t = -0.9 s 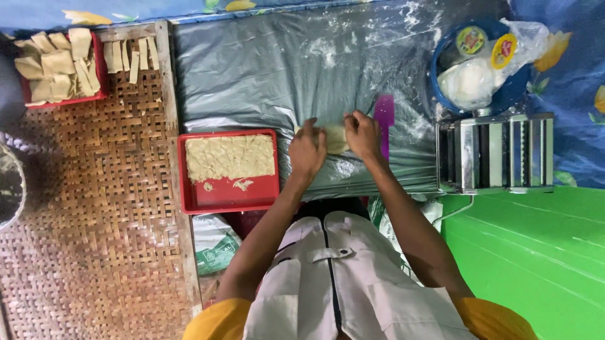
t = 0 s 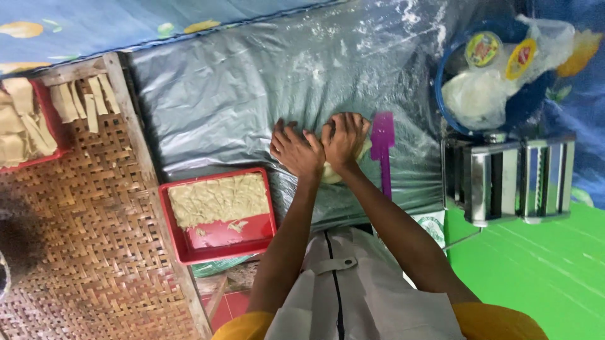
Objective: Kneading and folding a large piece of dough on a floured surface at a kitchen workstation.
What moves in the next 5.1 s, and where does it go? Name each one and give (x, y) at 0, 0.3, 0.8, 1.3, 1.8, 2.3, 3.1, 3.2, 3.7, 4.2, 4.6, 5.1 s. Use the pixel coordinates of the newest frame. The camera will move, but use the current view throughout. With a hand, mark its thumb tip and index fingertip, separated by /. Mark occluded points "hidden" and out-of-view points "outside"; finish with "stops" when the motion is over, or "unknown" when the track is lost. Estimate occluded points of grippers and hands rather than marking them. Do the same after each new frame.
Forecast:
large piece of pale dough: (328, 156) (325, 152) (334, 153) (332, 165) (329, 145) (328, 163) (322, 148) (323, 145) (322, 149) (322, 160) (313, 163) (321, 158)
left hand: (307, 132)/(296, 126) (304, 123)/(290, 123) (329, 151)/(308, 141) (321, 173)/(310, 158) (350, 153)/(339, 149) (287, 142)/(286, 131) (312, 126)/(305, 123) (314, 124)/(303, 119) (317, 124)/(303, 123) (303, 140)/(311, 147) (288, 161)/(293, 165) (298, 131)/(303, 121)
right hand: (332, 121)/(332, 123) (330, 109)/(336, 107) (345, 152)/(356, 125) (348, 164)/(357, 147) (329, 130)/(332, 110) (319, 192)/(313, 171) (335, 115)/(331, 108) (331, 112)/(331, 104) (324, 107)/(326, 114) (337, 132)/(330, 129) (325, 129)/(328, 139) (312, 124)/(321, 117)

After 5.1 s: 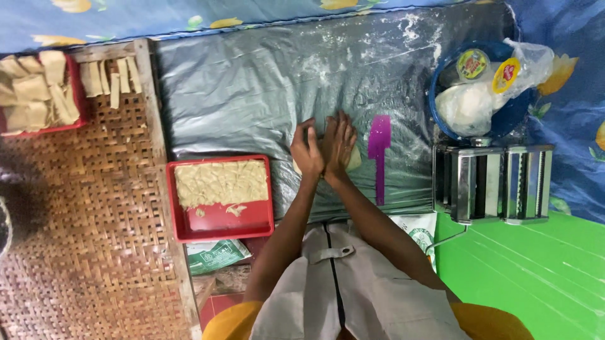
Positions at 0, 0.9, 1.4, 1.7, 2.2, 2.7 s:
left hand: (308, 128)/(313, 120) (314, 126)/(315, 120) (319, 156)/(309, 135) (325, 177)/(318, 160) (321, 139)/(311, 134) (310, 134)/(304, 135)
right hand: (321, 126)/(330, 121) (335, 122)/(329, 120) (339, 148)/(345, 131) (341, 162)/(348, 163) (332, 143)/(336, 138) (332, 131)/(334, 132)

